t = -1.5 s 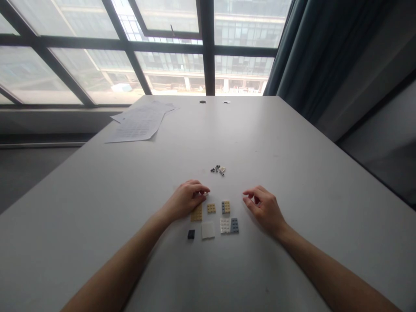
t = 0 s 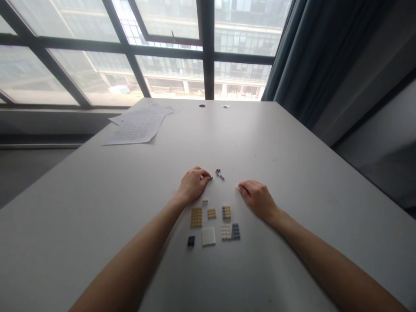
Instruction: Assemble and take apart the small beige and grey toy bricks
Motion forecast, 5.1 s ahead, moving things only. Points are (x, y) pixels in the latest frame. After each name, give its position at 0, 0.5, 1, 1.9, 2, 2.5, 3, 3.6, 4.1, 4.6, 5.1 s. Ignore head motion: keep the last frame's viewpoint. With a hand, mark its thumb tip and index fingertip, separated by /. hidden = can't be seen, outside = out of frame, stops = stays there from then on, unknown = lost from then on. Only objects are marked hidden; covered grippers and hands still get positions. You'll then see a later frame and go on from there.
small black piece: (211, 178) (204, 189) (208, 190) (210, 193) (209, 194) (210, 194) (216, 188) (216, 191) (215, 196) stops
small cream piece: (237, 187) (239, 208) stops
small black piece: (218, 171) (218, 171) (218, 171) (218, 171) (218, 171) (219, 172) (222, 184) (219, 189) (221, 190) (218, 199) (218, 199)
small grey plate: (222, 178) (222, 178) (222, 178) (232, 182) hidden hidden hidden hidden hidden hidden hidden
left hand: (210, 177)/(211, 179) (201, 189)/(203, 190) (204, 191)/(208, 187) (207, 190)/(210, 192) (206, 190)/(211, 191) (214, 197)/(212, 197) (217, 190)/(216, 187) (218, 192)/(218, 191) (218, 198)/(216, 196) (214, 201)/(216, 198) (215, 200)/(216, 199)
right hand: (240, 187)/(238, 190) (246, 214)/(241, 217) (224, 182)/(221, 176) (231, 181)/(229, 177) (226, 176)/(223, 169) (221, 171)/(218, 173) (223, 186)/(224, 188) (218, 186)/(218, 194) (224, 192)/(220, 192) (223, 199)/(219, 196) (220, 198)/(219, 200)

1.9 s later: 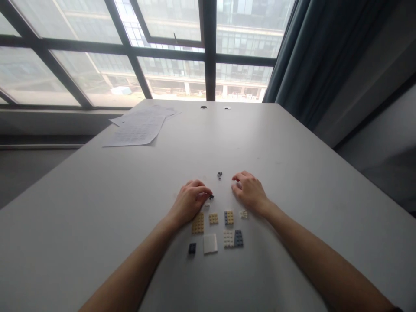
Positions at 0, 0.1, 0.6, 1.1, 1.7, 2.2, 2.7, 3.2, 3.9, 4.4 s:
small black piece: (212, 197) (211, 197) (212, 197) (218, 191) (219, 195) (217, 199) stops
small black piece: (220, 174) (220, 174) (221, 175) (225, 188) (222, 193) (224, 194) (221, 203) stops
left hand: (209, 194)/(213, 196) (208, 193)/(213, 194) (216, 201)/(214, 201) (219, 194)/(219, 191) (221, 197)/(221, 195) (220, 202)/(218, 200) (216, 205)/(218, 201) stops
right hand: (233, 184)/(231, 180) (229, 179)/(225, 171) (224, 174)/(221, 176) (226, 190)/(226, 192) (221, 190)/(221, 199) (227, 196)/(223, 195) (225, 203)/(221, 200) (223, 202)/(222, 204) (236, 183)/(234, 183) (239, 188)/(235, 186)

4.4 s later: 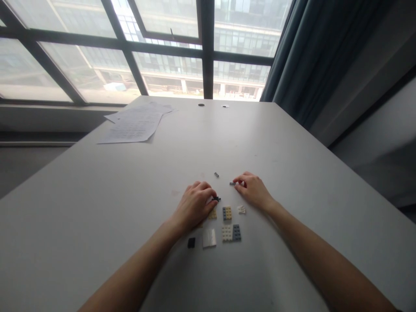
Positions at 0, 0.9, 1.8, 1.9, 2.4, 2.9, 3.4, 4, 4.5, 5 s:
small grey plate: (232, 184) (233, 182) (233, 183) (233, 183) (241, 177) (238, 180) (232, 186) (232, 188) (231, 188) (229, 195)
small grey plate: (216, 175) (218, 175) (225, 176) (230, 175) (233, 175) (230, 178) (227, 183) (229, 187) (229, 188) (227, 196)
left hand: (215, 201)/(217, 199) (217, 175)/(220, 175) (216, 178)/(216, 179) (215, 178)/(217, 178) (231, 176)/(236, 171) (226, 183)/(226, 182) (225, 186)/(226, 183) (225, 188)/(229, 187) (219, 184)/(221, 180) (197, 185)/(197, 185)
right hand: (236, 185)/(233, 183) (238, 181)/(235, 185) (237, 183)/(235, 185) (237, 183)/(235, 185) (245, 177)/(242, 180) (241, 180)/(239, 184) (233, 188)/(234, 188) (235, 188)/(231, 186) (233, 190)/(230, 184) (230, 200)/(227, 196)

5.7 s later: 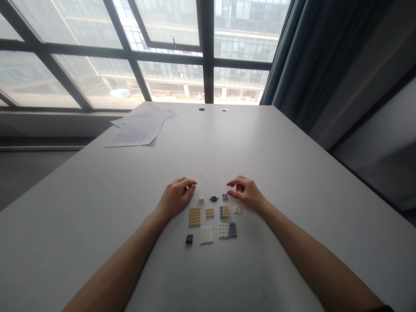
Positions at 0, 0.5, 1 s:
small cream piece: (237, 210) (238, 203) (259, 176)
right hand: (228, 191)/(227, 186) (240, 205)/(236, 203) (261, 178)/(259, 174)

